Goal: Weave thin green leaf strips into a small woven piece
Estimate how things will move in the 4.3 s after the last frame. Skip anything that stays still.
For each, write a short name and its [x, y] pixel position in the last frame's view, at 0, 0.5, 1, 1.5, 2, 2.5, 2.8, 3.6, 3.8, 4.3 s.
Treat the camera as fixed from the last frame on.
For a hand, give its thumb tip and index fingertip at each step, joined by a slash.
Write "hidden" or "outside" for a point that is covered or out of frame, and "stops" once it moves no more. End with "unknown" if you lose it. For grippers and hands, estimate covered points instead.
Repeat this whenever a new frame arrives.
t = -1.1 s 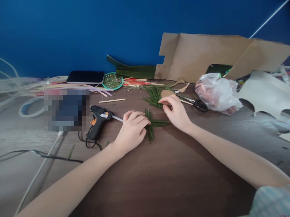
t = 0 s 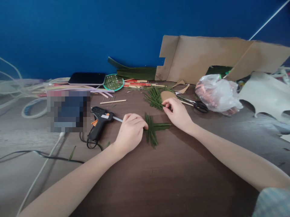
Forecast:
thin green leaf strip: hidden hidden [158, 107] [152, 103] [150, 113] [149, 111] [151, 113] [154, 113] stops
left hand: [139, 125]/[147, 131] [142, 124]/[145, 116] [146, 127]/[146, 114] [145, 127]/[146, 119] [144, 127]/[146, 121] [145, 127]/[147, 121] [145, 127]/[148, 121] [143, 127]/[150, 117] stops
right hand: [166, 108]/[163, 107] [164, 108]/[161, 108] [162, 109]/[160, 109] [161, 109]/[159, 109] [159, 114]/[157, 114] stops

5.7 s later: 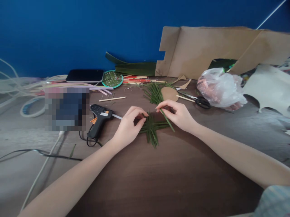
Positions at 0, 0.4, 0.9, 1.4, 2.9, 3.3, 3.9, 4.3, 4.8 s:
thin green leaf strip: [167, 120] [173, 109] [167, 125] [172, 131] [170, 128] [170, 128] [170, 129] [170, 129] [164, 130]
left hand: [142, 119]/[147, 118] [143, 118]/[147, 118] [143, 118]/[147, 116] [144, 118]/[148, 118] [141, 116]/[144, 117] [138, 115]/[143, 115] [136, 118]/[147, 112] [134, 121]/[144, 119] [134, 122]/[143, 121]
right hand: [161, 110]/[156, 110] [160, 110]/[154, 111] [158, 123]/[150, 126] [158, 124]/[150, 126] [158, 124]/[151, 127] [158, 124]/[151, 127] [157, 124]/[151, 126] [157, 124]/[151, 126] [155, 127]/[146, 121]

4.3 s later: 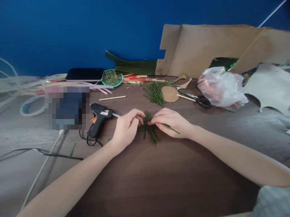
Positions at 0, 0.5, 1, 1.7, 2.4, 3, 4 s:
thin green leaf strip: [170, 128] [164, 129] [163, 129] [166, 129] [168, 125] [165, 128] [166, 128]
thin curved leaf sliver: hidden hidden [135, 120] [132, 100] stops
left hand: [134, 120]/[144, 118] [134, 121]/[143, 120] [127, 113]/[135, 115] [133, 112]/[141, 111] [143, 130]/[141, 122] [146, 132]/[143, 120] [142, 124]/[144, 121]
right hand: [157, 123]/[151, 126] [155, 126]/[146, 120] [154, 127]/[145, 122] [156, 126]/[146, 120] [153, 127]/[149, 120] [151, 130]/[148, 123] [150, 129]/[148, 122]

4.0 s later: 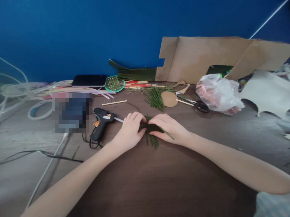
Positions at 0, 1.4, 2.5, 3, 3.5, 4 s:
thin green leaf strip: [165, 132] [165, 132] [160, 106] [151, 108] [148, 112] [149, 109]
left hand: [143, 128]/[145, 125] [142, 125]/[143, 125] [131, 123]/[144, 122] [142, 124]/[144, 122] [146, 131]/[143, 115] [148, 132]/[145, 117]
right hand: [151, 133]/[149, 126] [150, 133]/[149, 127] [158, 113]/[155, 109] [158, 113]/[157, 115] [157, 113]/[156, 114] [158, 112]/[157, 112]

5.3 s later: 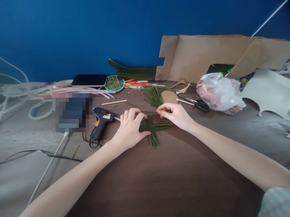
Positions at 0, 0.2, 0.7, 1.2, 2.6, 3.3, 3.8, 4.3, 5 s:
thin green leaf strip: [149, 112] [150, 115] [151, 116] [151, 118] hidden hidden hidden hidden hidden
left hand: [147, 132]/[145, 119] [147, 131]/[146, 120] [147, 132]/[146, 121] [147, 132]/[147, 119] [145, 126]/[152, 122] [144, 122]/[148, 122] [141, 122]/[145, 122] stops
right hand: [158, 112]/[157, 113] [157, 114]/[157, 115] [156, 116]/[156, 118] [156, 119]/[156, 121] [152, 117]/[147, 119] [152, 117]/[149, 116] [150, 124]/[150, 117] [150, 124]/[151, 117] [152, 125]/[149, 119]

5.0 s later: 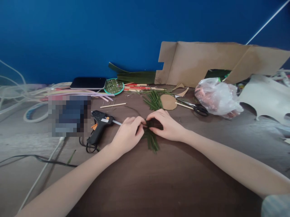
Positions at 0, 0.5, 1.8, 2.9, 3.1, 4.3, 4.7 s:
left hand: [140, 126]/[145, 127] [140, 125]/[144, 127] [143, 126]/[147, 125] [149, 130]/[150, 130] [149, 130]/[149, 131] [152, 136]/[152, 129] [152, 137]/[150, 127]
right hand: [152, 128]/[148, 123] [154, 127]/[147, 124] [156, 126]/[151, 129] [158, 123]/[151, 123] [157, 126]/[150, 125] [154, 125]/[150, 124] [157, 125]/[153, 124]

